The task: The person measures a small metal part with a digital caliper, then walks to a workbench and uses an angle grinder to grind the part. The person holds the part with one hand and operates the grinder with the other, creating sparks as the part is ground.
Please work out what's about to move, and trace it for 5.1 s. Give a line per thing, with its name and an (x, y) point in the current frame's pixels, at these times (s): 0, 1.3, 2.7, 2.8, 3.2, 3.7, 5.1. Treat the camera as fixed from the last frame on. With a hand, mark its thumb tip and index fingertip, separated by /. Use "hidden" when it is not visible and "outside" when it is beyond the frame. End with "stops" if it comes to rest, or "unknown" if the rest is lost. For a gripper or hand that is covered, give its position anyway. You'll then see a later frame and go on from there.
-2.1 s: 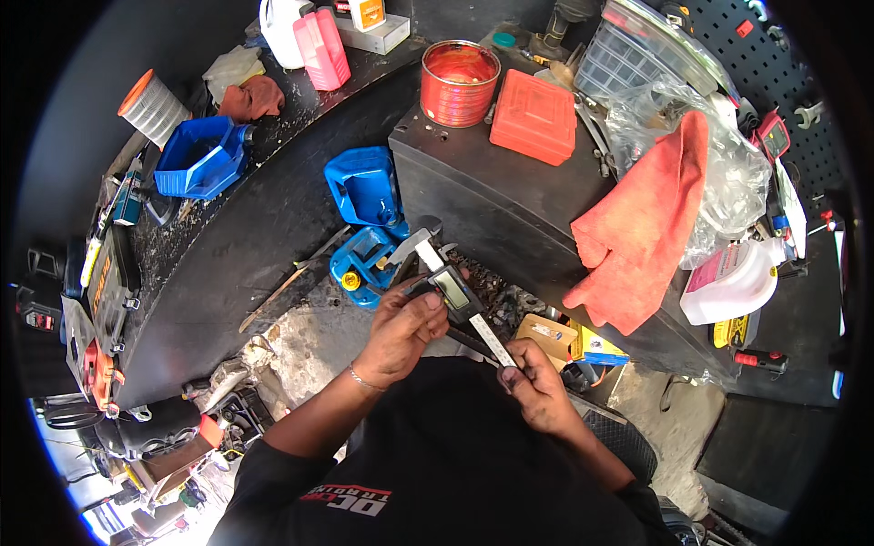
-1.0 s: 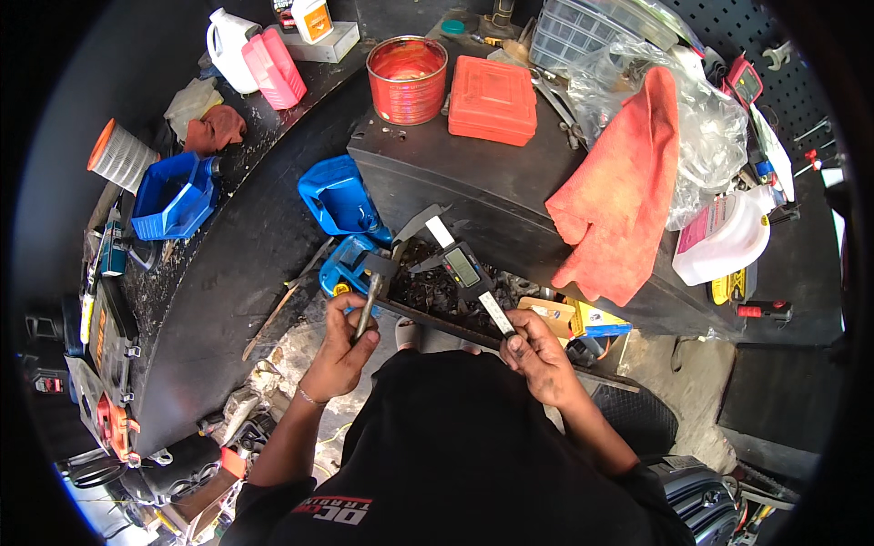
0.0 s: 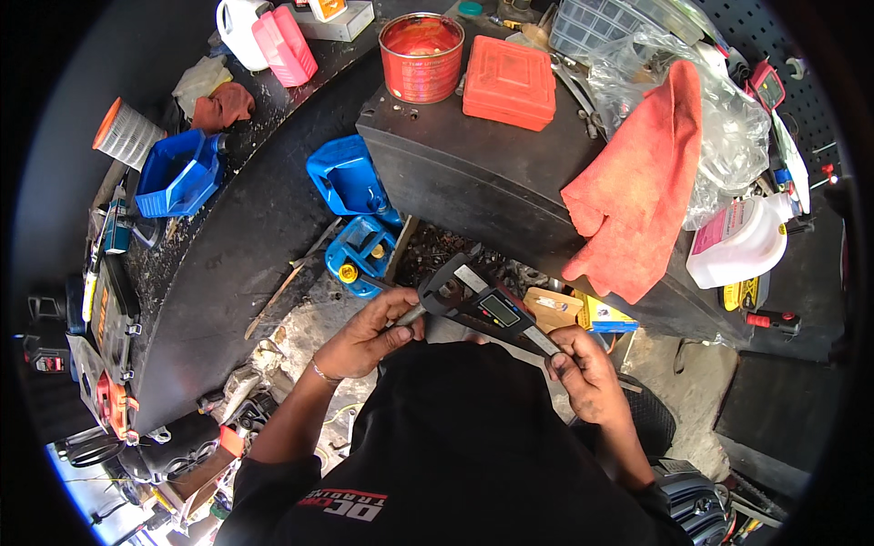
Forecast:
digital caliper: (498, 311) (499, 297) stops

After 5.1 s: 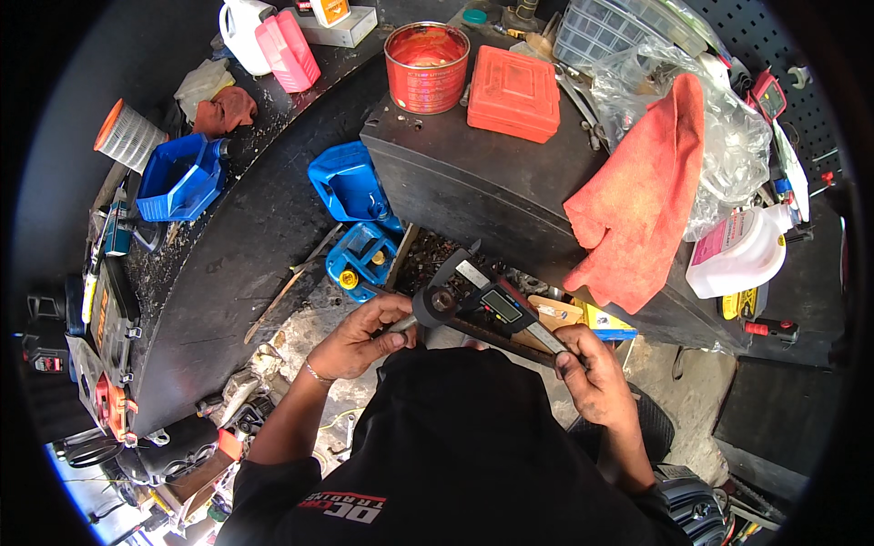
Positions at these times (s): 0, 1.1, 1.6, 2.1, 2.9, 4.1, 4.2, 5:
digital caliper: (503, 306) (502, 309) (501, 308) (500, 309) (501, 306) (494, 307) (493, 307) (506, 276)
metal bolt with black rubber bushing: (429, 308) (429, 311) (428, 310) (428, 311) (429, 308) (420, 309) (420, 309) (395, 299)
left hand: (405, 342)/(416, 311) (405, 343)/(416, 313) (405, 342)/(415, 312) (404, 342)/(414, 312) (405, 342)/(416, 310) (396, 341)/(407, 309) (396, 341)/(405, 308) (370, 312)/(405, 305)
right hand: (560, 358)/(555, 343) (560, 361)/(555, 345) (561, 362)/(556, 346) (559, 360)/(556, 345) (560, 359)/(555, 344) (553, 361)/(548, 347) (552, 359)/(548, 345) (535, 347)/(535, 334)

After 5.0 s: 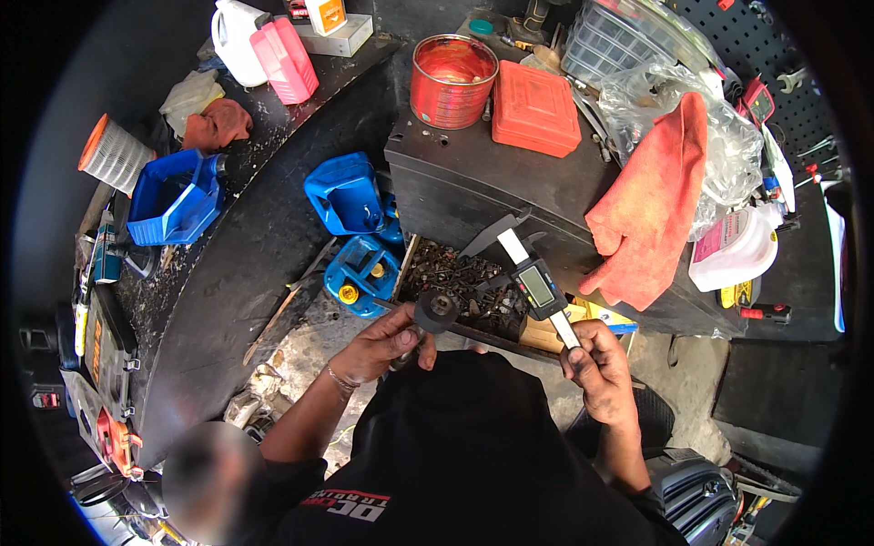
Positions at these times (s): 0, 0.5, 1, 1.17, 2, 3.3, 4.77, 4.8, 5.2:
digital caliper: (537, 287) (538, 287) (538, 312) (536, 325) (532, 345) (530, 346) (659, 243) (660, 244) (626, 234)
metal bolt with black rubber bushing: (432, 317) (426, 316) (443, 326) (445, 327) (455, 344) (454, 342) (442, 331) (444, 331) (463, 308)
left hand: (409, 333)/(439, 322) (409, 325)/(440, 327) (430, 341)/(455, 329) (436, 342)/(456, 324) (446, 357)/(465, 336) (445, 353)/(464, 339) (444, 349)/(450, 329) (446, 349)/(452, 328) (468, 339)/(475, 317)
right hand: (569, 351)/(567, 339) (572, 350)/(568, 344) (580, 362)/(575, 353) (585, 369)/(581, 357) (585, 383)/(581, 366) (589, 381)/(584, 362) (638, 319)/(633, 303) (638, 319)/(633, 302) (611, 322)/(610, 302)

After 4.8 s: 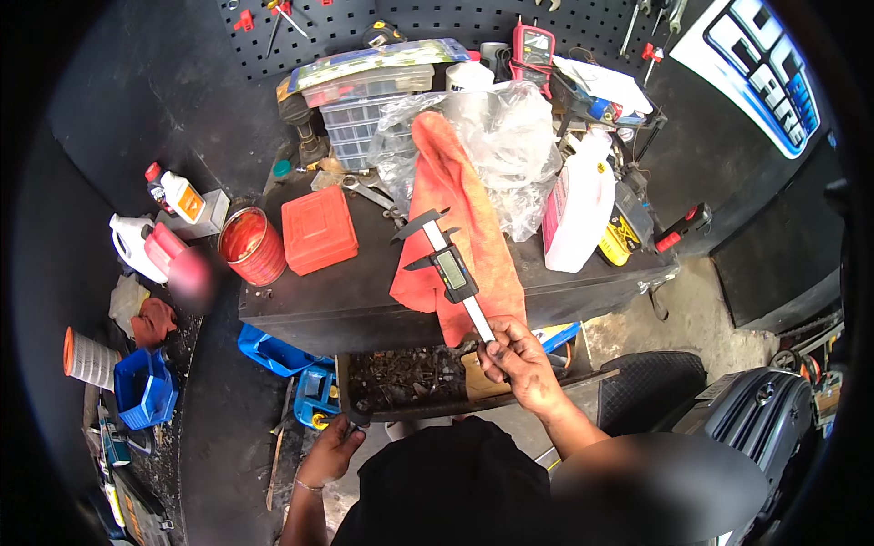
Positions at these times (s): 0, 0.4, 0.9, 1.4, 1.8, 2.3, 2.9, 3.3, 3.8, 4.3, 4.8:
digital caliper: (453, 273) (419, 284) (383, 206) (336, 221) (334, 219) (337, 219) (337, 219) hidden hidden hidden hidden
metal bolt with black rubber bushing: (356, 422) (356, 399) (379, 421) (359, 436) (320, 427) (346, 415) (504, 515) (603, 545) (642, 515) (701, 428) (730, 391)
left hand: (363, 435)/(363, 417) (372, 422)/(372, 402) (392, 436)/(390, 424) (366, 439)/(364, 428) (331, 429)/(333, 414) (338, 428)/(352, 415) (491, 519)/(505, 509) outside (636, 514)/(627, 535) (696, 429)/(695, 429) (728, 394)/(724, 398)
right hand: (488, 344)/(476, 332) (462, 361)/(450, 345) (409, 270)/(398, 259) (384, 252)/(369, 248) (391, 246)/(383, 240) (538, 308)/(531, 275) (510, 543)/(531, 506) outside/(611, 530) (649, 521)/(640, 511) (697, 443)/(709, 418) (729, 401)/(736, 382)

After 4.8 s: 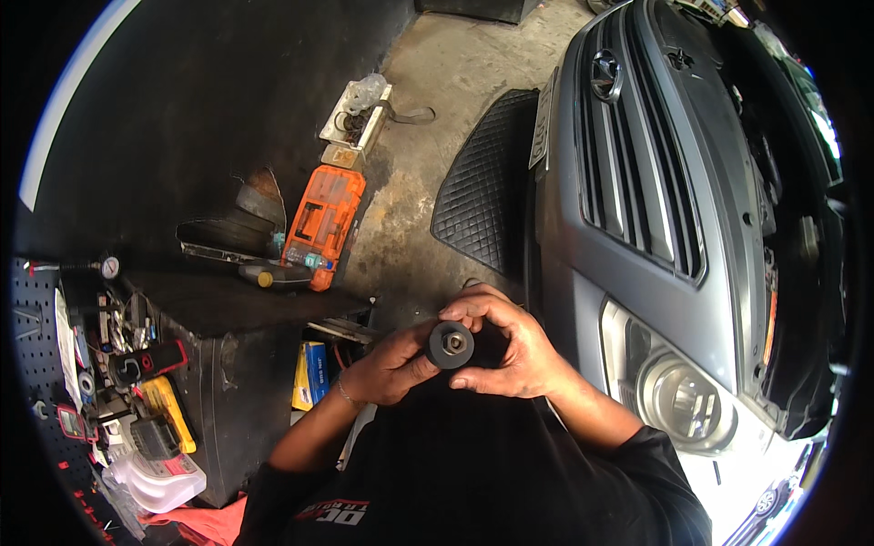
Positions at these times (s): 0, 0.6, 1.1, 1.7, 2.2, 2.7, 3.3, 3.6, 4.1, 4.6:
metal bolt with black rubber bushing: (449, 345) (536, 227) (554, 195) (517, 133) (504, 133) (509, 181) (484, 142) (421, 50) outside outside
left hand: (444, 365)/(471, 332) (535, 239)/(531, 227) (544, 213)/(542, 197) (512, 147)/(514, 135) (498, 152)/(505, 133) (495, 212)/(496, 174) (475, 157)/(479, 134) (415, 60)/(419, 45) (412, 0)/(411, 3) outside
right hand: (451, 387)/(445, 322) (544, 262)/(530, 192) (568, 218)/(557, 158) (524, 154)/(519, 101) (519, 155)/(510, 96) (529, 198)/(523, 150) (497, 151)/(490, 119) (432, 56)/(428, 35) outside outside

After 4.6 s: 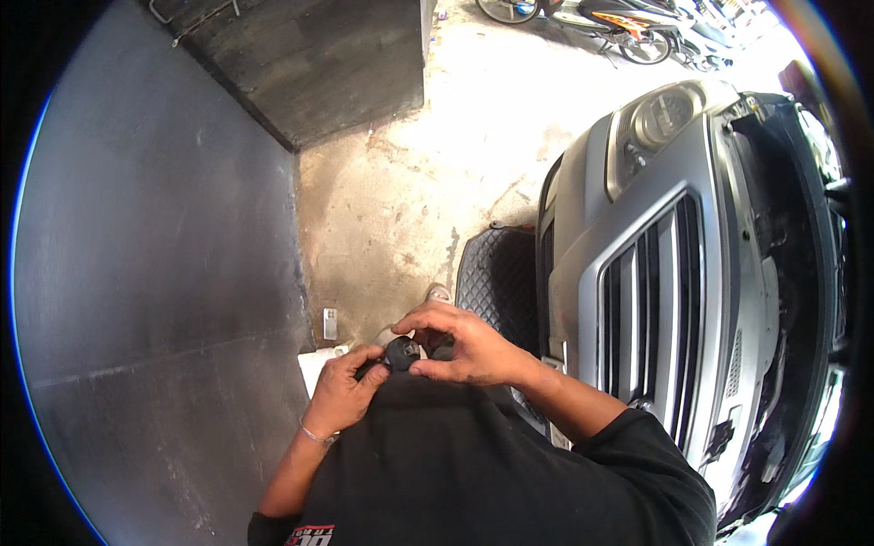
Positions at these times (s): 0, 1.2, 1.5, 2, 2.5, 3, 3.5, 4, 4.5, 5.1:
metal bolt with black rubber bushing: (400, 355) (558, 11) (611, 1) (665, 29) (708, 43) (719, 45) (730, 49) (749, 75) (764, 86) (761, 89)
left hand: (389, 369)/(383, 356) (551, 10)/(549, 12) outside/(601, 3) (661, 23)/(661, 29) (705, 39)/(707, 44) (718, 44)/(720, 46) (729, 47)/(731, 50) (749, 72)/(749, 78) (764, 84)/(764, 88) (762, 89)/(761, 91)
right hand: (415, 373)/(398, 332) (562, 13)/(566, 9) outside (664, 24)/(669, 31) (706, 57)/(706, 61) (731, 62)/(730, 63) (734, 61)/(733, 64) (751, 87)/(750, 87) (768, 101)/(766, 102) (762, 90)/(761, 90)

